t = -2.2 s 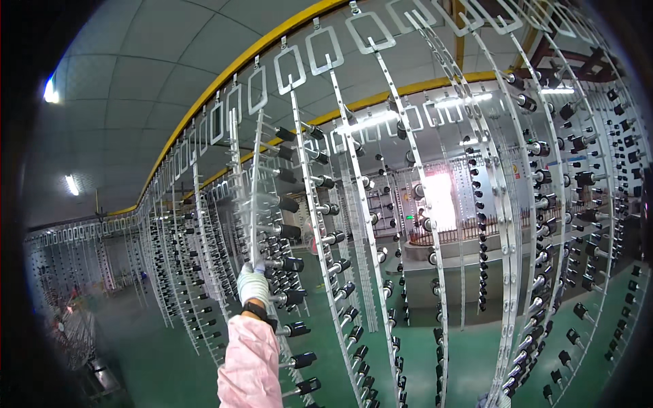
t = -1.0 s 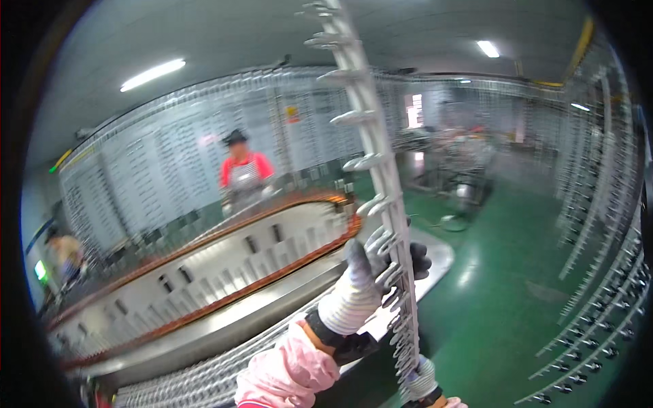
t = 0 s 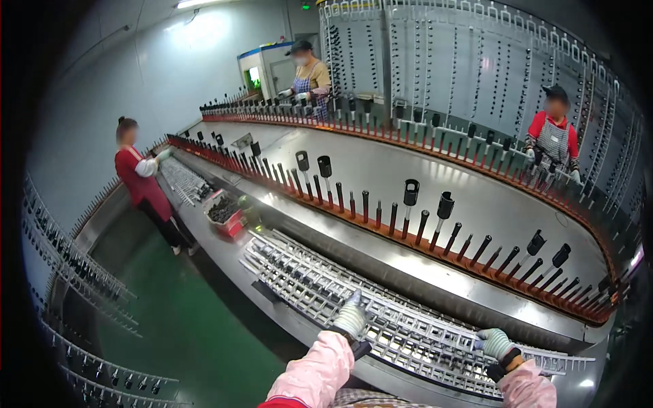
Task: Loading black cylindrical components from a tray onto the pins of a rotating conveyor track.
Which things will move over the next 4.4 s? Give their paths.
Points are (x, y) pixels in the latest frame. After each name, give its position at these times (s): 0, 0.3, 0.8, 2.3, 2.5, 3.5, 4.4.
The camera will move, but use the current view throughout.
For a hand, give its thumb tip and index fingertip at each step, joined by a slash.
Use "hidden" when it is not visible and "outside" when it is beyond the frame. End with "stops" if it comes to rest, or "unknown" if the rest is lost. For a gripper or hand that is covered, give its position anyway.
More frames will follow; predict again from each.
long metal peg rack: (398, 311) (377, 345) (376, 347) (328, 293) stops
black cylindrical component: hidden hidden hidden hidden (231, 112) (230, 150) (267, 235)
black cylindrical component: hidden hidden hidden (259, 125) (255, 129) (217, 169) (265, 268)
black cylindrical component: hidden hidden hidden hidden hidden (454, 182) (289, 256)
black cylindrical component: hidden hidden hidden hidden hidden (458, 205) (277, 278)
left hand: (366, 307)/(372, 299) (359, 324)/(357, 318) (367, 333)/(366, 331) (267, 128)/(272, 130) (247, 119)/(251, 119) (244, 170)/(245, 165) (278, 256)/(284, 253)
right hand: (477, 348)/(478, 341) (475, 382)/(474, 376) (462, 390)/(477, 381) (358, 257)/(368, 250) (370, 199)/(380, 192) (443, 205)/(445, 204) (298, 278)/(300, 271)

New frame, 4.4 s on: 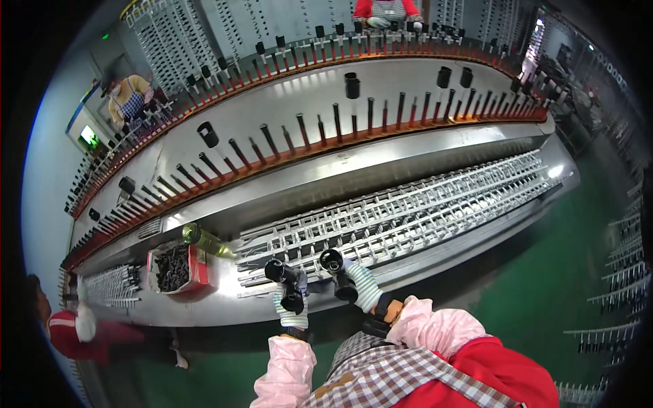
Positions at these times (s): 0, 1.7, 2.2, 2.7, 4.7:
long metal peg rack: (403, 260) (442, 257) (460, 231) (460, 231) (473, 231)
black cylindrical component: (274, 270) (297, 269) stops
black cylindrical component: (293, 302) (278, 313) (420, 287) (422, 222) (433, 222)
black cylindrical component: (346, 291) (383, 243) stops
black cylindrical component: hidden (452, 75) (502, 167) (455, 207) (464, 208)
black cylindrical component: hidden (462, 86) (516, 190) (477, 224) (489, 200)
left hand: (290, 277)/(289, 269) (280, 307)/(271, 308) (406, 290)/(396, 282) (409, 236)/(406, 234) (380, 262)/(375, 264)
right hand: (340, 271)/(331, 265) (446, 92)/(444, 92) (477, 189)/(460, 187) (446, 229)/(443, 217) (520, 150)/(510, 144)

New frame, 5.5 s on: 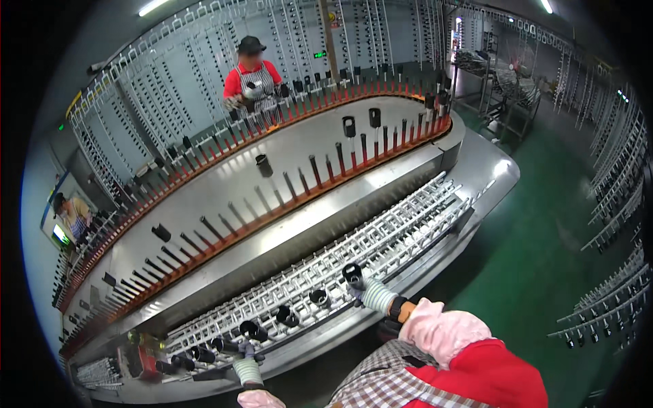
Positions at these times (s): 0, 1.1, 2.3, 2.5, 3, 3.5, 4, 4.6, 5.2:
long metal peg rack: (332, 311) (381, 286) (380, 278) (373, 279) (380, 281) (383, 288) (387, 294) (399, 256) (403, 258)
black cylindrical component: hidden (388, 122) (384, 258) stops
black cylindrical component: hidden (398, 132) (414, 237) (414, 232) (433, 214) stops
black cylindrical component: hidden hidden hidden hidden hidden (446, 96) (479, 104) (486, 157) (486, 157)
black cylindrical component: hidden hidden hidden hidden (399, 104) (454, 107) (497, 106) (502, 165) (484, 160)
left hand: (248, 343)/(248, 343) (330, 319)/(325, 323) (326, 301)/(323, 306) (321, 304)/(316, 306) (324, 319)/(315, 323) (323, 323)/(312, 327) (313, 320)/(314, 318) (324, 297)/(322, 301) (377, 291)/(358, 290)
right hand: (351, 291)/(350, 289) (392, 135)/(392, 133) (402, 258)/(400, 253) (407, 247)/(402, 245) (377, 139)/(381, 134) (434, 122)/(437, 122) (454, 139)/(447, 139) (454, 209)/(447, 208) (451, 146)/(446, 142)

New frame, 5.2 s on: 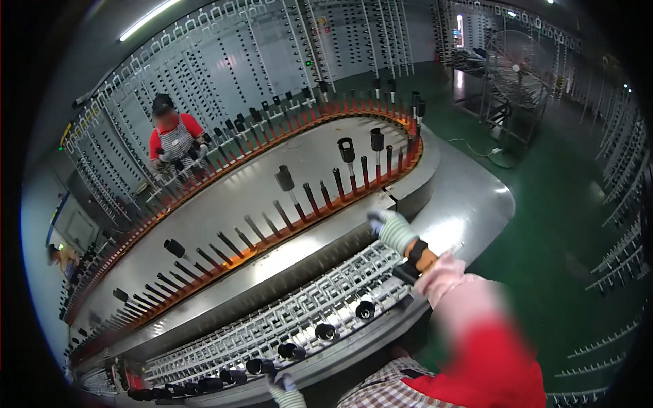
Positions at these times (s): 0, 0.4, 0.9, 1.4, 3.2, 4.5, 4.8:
long metal peg rack: (286, 364) (288, 382) hidden hidden (306, 369) (529, 295) (609, 312)
black cylindrical component: hidden (313, 175) (276, 205) (113, 118) (458, 295) hidden hidden
left hand: (279, 375)/(263, 370) (282, 380)/(280, 384) (288, 390)/(285, 388) (295, 393)/(293, 389) (278, 372)/(279, 374) (373, 306)/(379, 286) (537, 304)/(542, 285)
right hand: (372, 224)/(368, 217) (315, 194)/(317, 190) (282, 219)/(285, 214) (155, 148)/(137, 150) (423, 302)/(418, 290) (514, 286)/(526, 272) (546, 379)/(556, 370)

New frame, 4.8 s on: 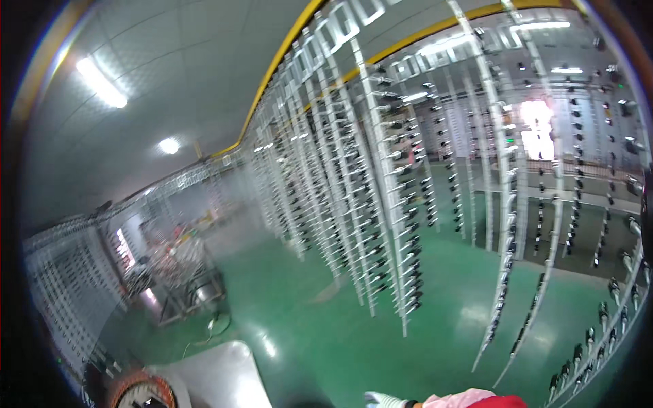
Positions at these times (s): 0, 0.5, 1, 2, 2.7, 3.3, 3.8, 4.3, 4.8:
long metal peg rack: (275, 380) (323, 214) (404, 168) hidden hidden hidden hidden hidden hidden
left hand: outside (365, 341)/(364, 338) (414, 178)/(411, 186) outside unknown
right hand: outside/(363, 397) (475, 310)/(478, 295) (487, 317)/(485, 304) outside unknown

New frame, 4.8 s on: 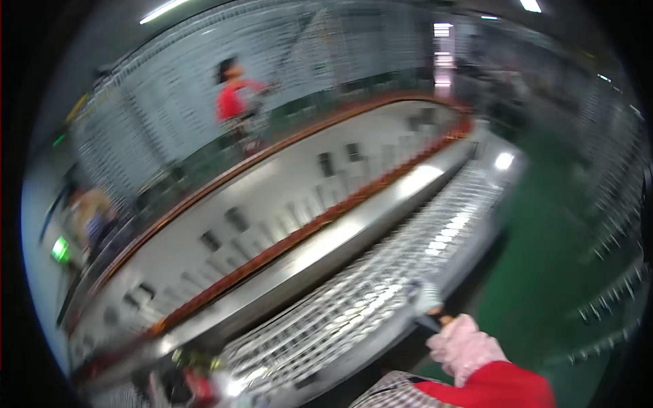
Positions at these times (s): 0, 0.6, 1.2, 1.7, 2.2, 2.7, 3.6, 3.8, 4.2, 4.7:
long metal peg rack: (393, 324) (347, 334) stops
black cylindrical component: hidden hidden hidden hidden (96, 284) (127, 322) (223, 392) (228, 374) (232, 361) (231, 383)
black cylindrical component: hidden hidden hidden (139, 318) hidden hidden outside (247, 400) (251, 385) (284, 403)
black cylindrical component: hidden hidden hidden hidden hidden (246, 172) (251, 371) (251, 363) stops
black cylindrical component: hidden hidden hidden (243, 216) (334, 209) (276, 202) (280, 393) (310, 380) (299, 328) (290, 355)
left hand: (262, 396)/(258, 388) (157, 350)/(162, 350) (117, 305)/(116, 305) (147, 304)/(147, 299) (120, 290)/(121, 287) (157, 369)/(161, 363) (244, 381)/(241, 378) (243, 379)/(244, 376) (250, 367)/(248, 362) (297, 393)/(293, 388)
right hand: (417, 290)/(417, 286) (465, 288)/(474, 276) (296, 269)/(303, 251) (238, 237)/(243, 233) (319, 208)/(317, 206) (256, 209)/(254, 198) (275, 375)/(272, 371) (281, 369)/(278, 362) (303, 345)/(306, 337) (320, 365)/(307, 344)

